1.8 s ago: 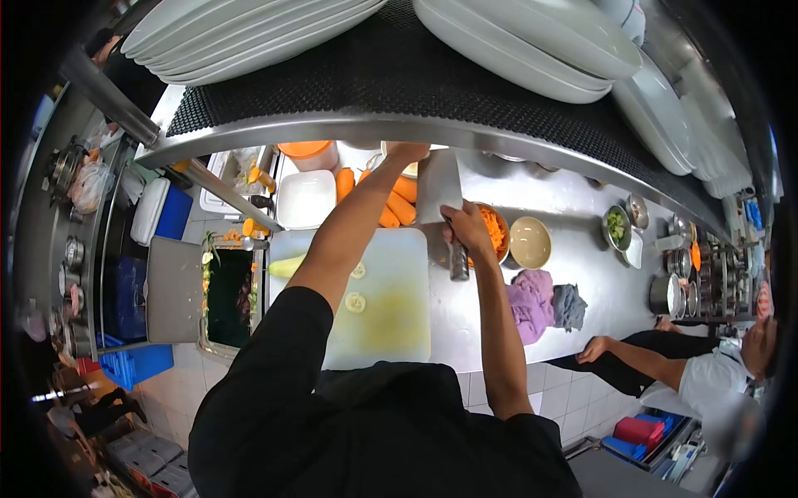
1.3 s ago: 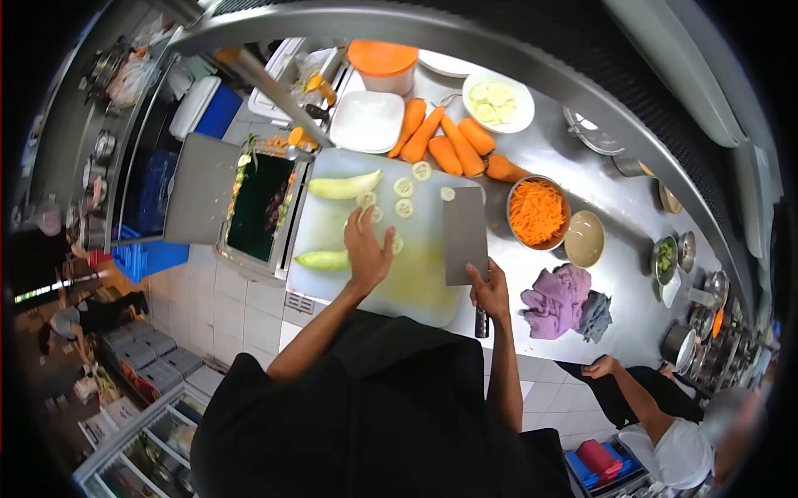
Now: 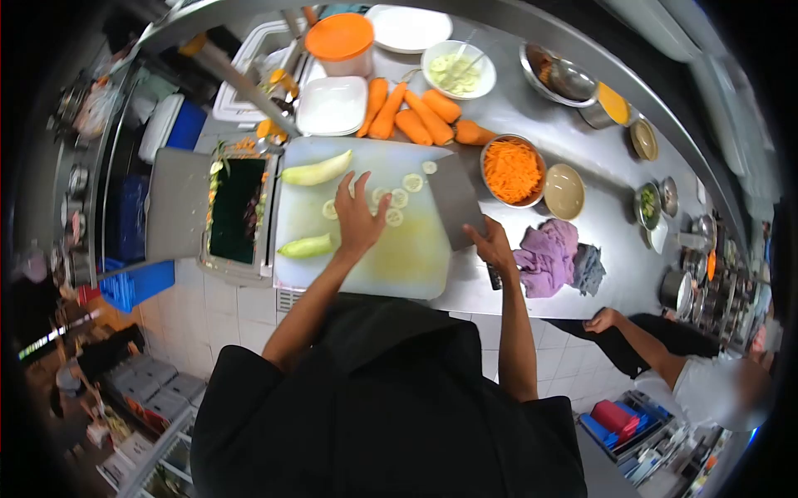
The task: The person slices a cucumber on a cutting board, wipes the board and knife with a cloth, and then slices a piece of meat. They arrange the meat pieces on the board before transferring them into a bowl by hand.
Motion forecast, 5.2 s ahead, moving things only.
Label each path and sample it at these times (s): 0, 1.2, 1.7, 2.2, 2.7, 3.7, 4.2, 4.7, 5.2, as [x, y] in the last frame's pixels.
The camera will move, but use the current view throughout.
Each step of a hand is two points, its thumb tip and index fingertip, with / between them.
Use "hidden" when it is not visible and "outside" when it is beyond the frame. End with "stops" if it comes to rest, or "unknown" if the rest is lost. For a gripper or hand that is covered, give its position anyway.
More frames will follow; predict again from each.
steel cleaver: [458, 205] [405, 251] [482, 127] [456, 196] [457, 218] [432, 240] [431, 241] [431, 237] [426, 245]
short cut cucumber piece: [307, 247] [307, 247] [307, 247] [307, 247] [307, 247] [307, 247] [307, 247] [313, 244] [336, 188]
bunch of cucumber slices: [390, 199] [399, 215] [431, 137] [459, 74] stops
left hand: [395, 200]/[376, 175] [423, 202]/[409, 170] [486, 57]/[484, 47] [472, 53]/[461, 39] [411, 66]/[406, 60] [374, 181]/[367, 165] [471, 86]/[456, 68] [301, 256]/[301, 234] [332, 196]/[343, 154]
right hand: [465, 224]/[469, 216] [396, 258]/[401, 255] [480, 138]/[479, 143] [455, 225]/[459, 218] [459, 251]/[464, 243] [436, 262]/[441, 259] [435, 264]/[439, 261] [435, 259]/[439, 258] [428, 268]/[435, 272]

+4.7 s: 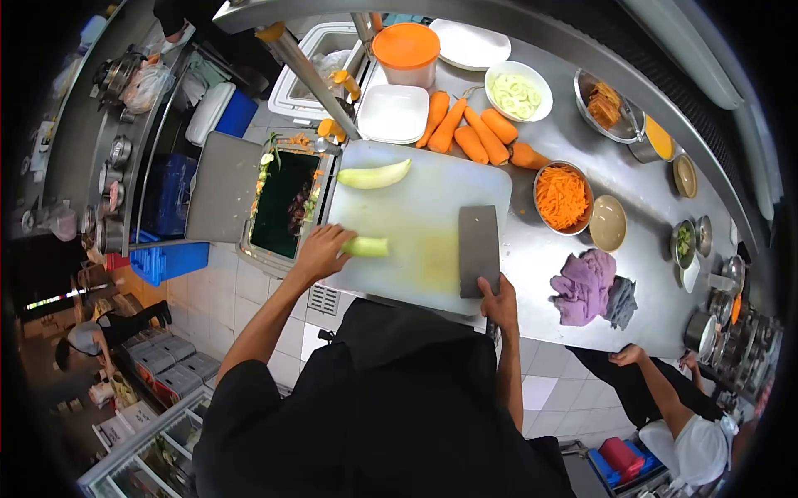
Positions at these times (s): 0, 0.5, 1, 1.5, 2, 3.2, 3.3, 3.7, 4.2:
steel cleaver: [479, 254] [473, 261] [460, 273] [446, 249] [437, 229] [437, 229] [433, 222] [371, 259] [361, 272]
long peeled cucumber: [375, 177] [375, 172] [393, 99] [386, 108] [380, 115] stops
short cut cucumber piece: [362, 247] [392, 194] [418, 113] [409, 115] [400, 116] stops
grey cloth: [621, 303] [621, 303] [621, 303] [621, 303] [621, 303] [562, 277] [542, 274] [439, 274] [373, 232]
left hand: [348, 256]/[351, 235] [387, 202]/[402, 163] [415, 133]/[413, 98] [432, 131]/[427, 92] [383, 262]/[379, 241] [427, 266]/[410, 240] [393, 253]/[375, 230] [362, 310]/[348, 302] [358, 314]/[352, 303]
right hand: [480, 276]/[483, 276] [473, 284]/[479, 289] [454, 296]/[458, 296] [435, 268]/[434, 266] [530, 268]/[548, 260] [578, 276]/[571, 272] [566, 272]/[556, 258] [432, 267]/[452, 255] [372, 243]/[371, 232]

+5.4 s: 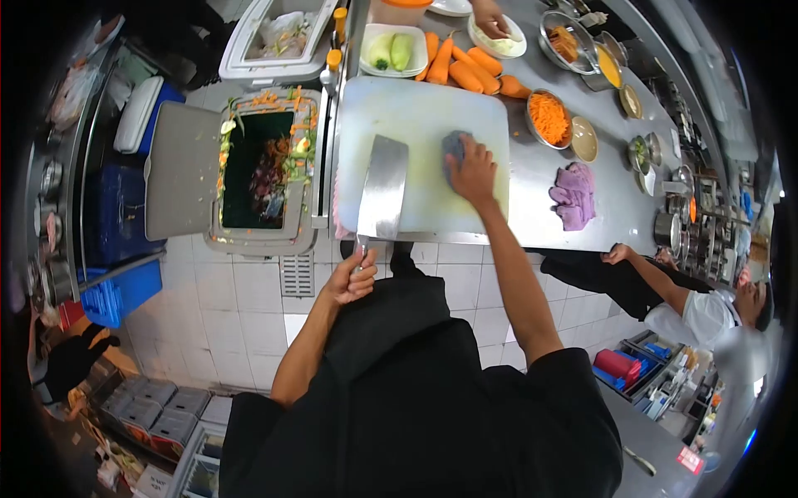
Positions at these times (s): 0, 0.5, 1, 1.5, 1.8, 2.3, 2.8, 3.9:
steel cleaver: [383, 190] [381, 192] [378, 210] [360, 191] [238, 195] [207, 202] [205, 196] [191, 202]
grey cloth: [456, 149] [446, 156] [372, 146] [448, 111] [457, 144] [387, 210] [475, 135] [345, 186]
left hand: [356, 247]/[357, 262] [377, 243]/[362, 262] [379, 245]/[363, 261] [351, 261]/[339, 277] [255, 254]/[248, 274] [233, 244]/[232, 261] [231, 236]/[233, 252] [218, 242]/[217, 251]
right hand: [452, 152]/[463, 137] [441, 151]/[455, 144] [366, 150]/[378, 139] [445, 102]/[456, 95] [448, 141]/[457, 145] [401, 204]/[409, 200] [420, 158]/[429, 153] [355, 177]/[348, 164]

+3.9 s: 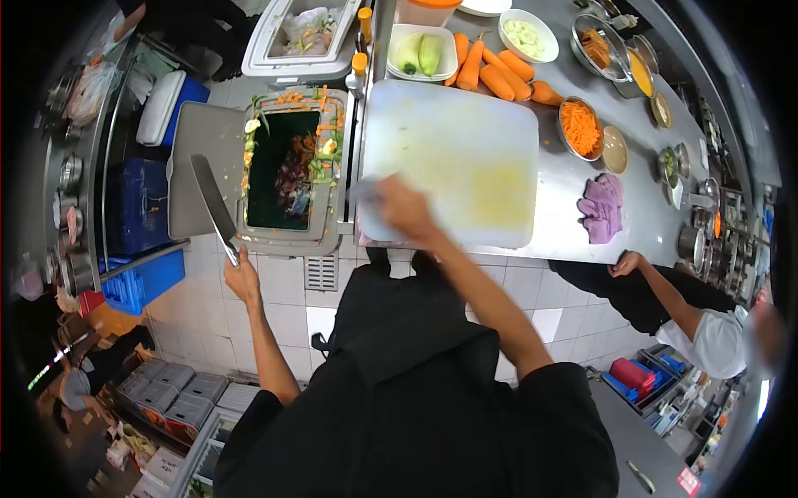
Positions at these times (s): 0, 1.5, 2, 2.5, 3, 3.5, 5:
steel cleaver: [214, 203] [263, 222] [416, 161] [416, 152] stops
grey cloth: [372, 195] [505, 134] [593, 200] stops
white square bowl: hidden hidden hidden hidden hidden [644, 203] [563, 212]
left hand: [242, 243]/[241, 252] [289, 270]/[286, 280] [387, 211]/[371, 202] [397, 185]/[379, 168] [361, 186]/[350, 181] [448, 135]/[440, 128] [529, 132]/[526, 132]
right hand: [382, 186]/[375, 174] [513, 147]/[511, 129] [598, 199]/[618, 196] unknown

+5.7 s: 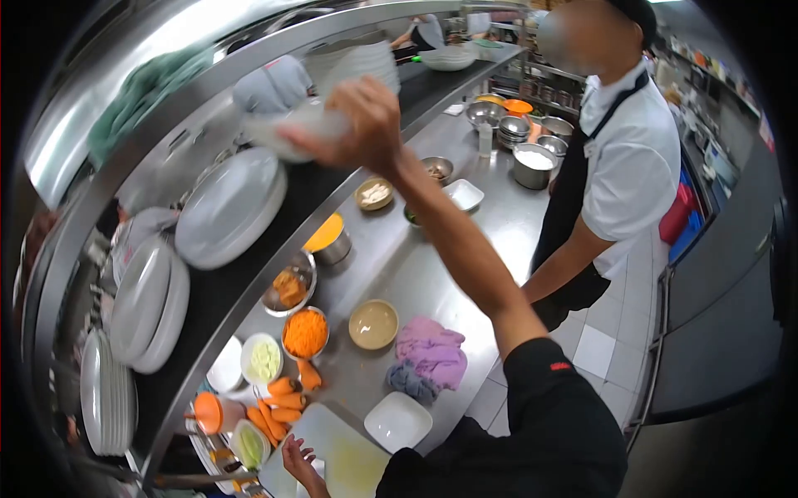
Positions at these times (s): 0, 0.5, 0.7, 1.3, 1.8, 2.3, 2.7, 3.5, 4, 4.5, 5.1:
steel cleaver: [314, 473] [314, 473] [314, 473] [314, 473] [314, 473] [314, 473] [314, 473] [314, 473] [321, 476] [353, 413] [340, 425]
white square bowl: [294, 132] [372, 385] [355, 387] stops
block of browned meat: [289, 288] [289, 288] [289, 288] [289, 288] [296, 289] [286, 325] [277, 367] [353, 477] stops
left hand: [289, 440]/[290, 434] [341, 406]/[344, 417] [336, 411]/[336, 415] [320, 368]/[311, 379] [305, 287]/[272, 292] [255, 305]/[267, 309] [245, 375]/[269, 356] [336, 490]/[313, 495] outside outside [399, 444]/[403, 440]
right hand: [288, 134]/[334, 112] [369, 407]/[367, 391] [373, 405]/[369, 391] [395, 376]/[389, 368] [414, 355]/[412, 348] [409, 347]/[407, 336] [387, 349]/[383, 334] [347, 453]/[350, 443] outside [351, 464]/[355, 451] [352, 465]/[357, 458]

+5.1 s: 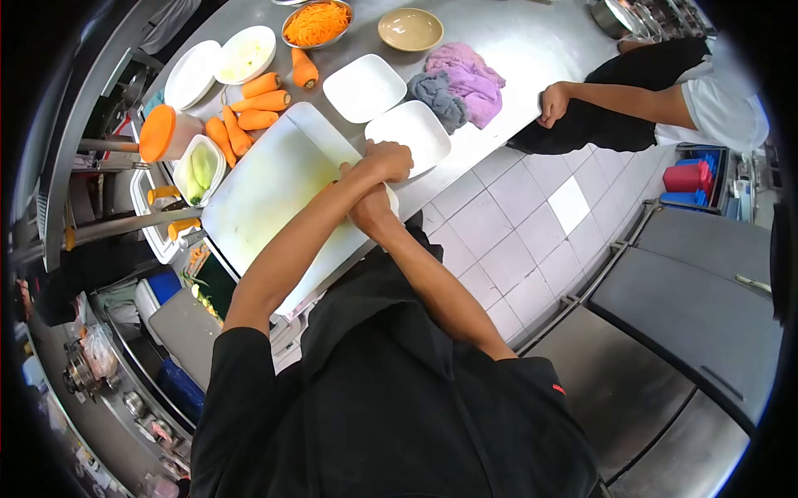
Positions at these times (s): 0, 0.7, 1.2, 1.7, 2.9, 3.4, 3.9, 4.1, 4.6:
steel cleaver: [322, 141] [331, 139] [344, 137] [330, 196] [324, 195] [351, 220] [371, 236] [340, 216] [337, 213]
block of browned meat: [331, 205] [331, 205] [331, 205] [310, 228] stops
left hand: [400, 170]/[404, 168] [269, 225]/[270, 229] [309, 246]/[278, 222] [306, 242]/[285, 221] [308, 239]/[290, 221] [304, 239]/[287, 223] [302, 243]/[287, 231] [301, 240]/[287, 226] [296, 238]/[287, 225]
right hand: [336, 183]/[345, 174] [357, 189]/[357, 161] [348, 176]/[351, 161] [323, 250]/[325, 233] [332, 249]/[323, 220] [357, 253]/[360, 243] [389, 275]/[395, 264] [337, 270]/[340, 250] [316, 265]/[312, 239]

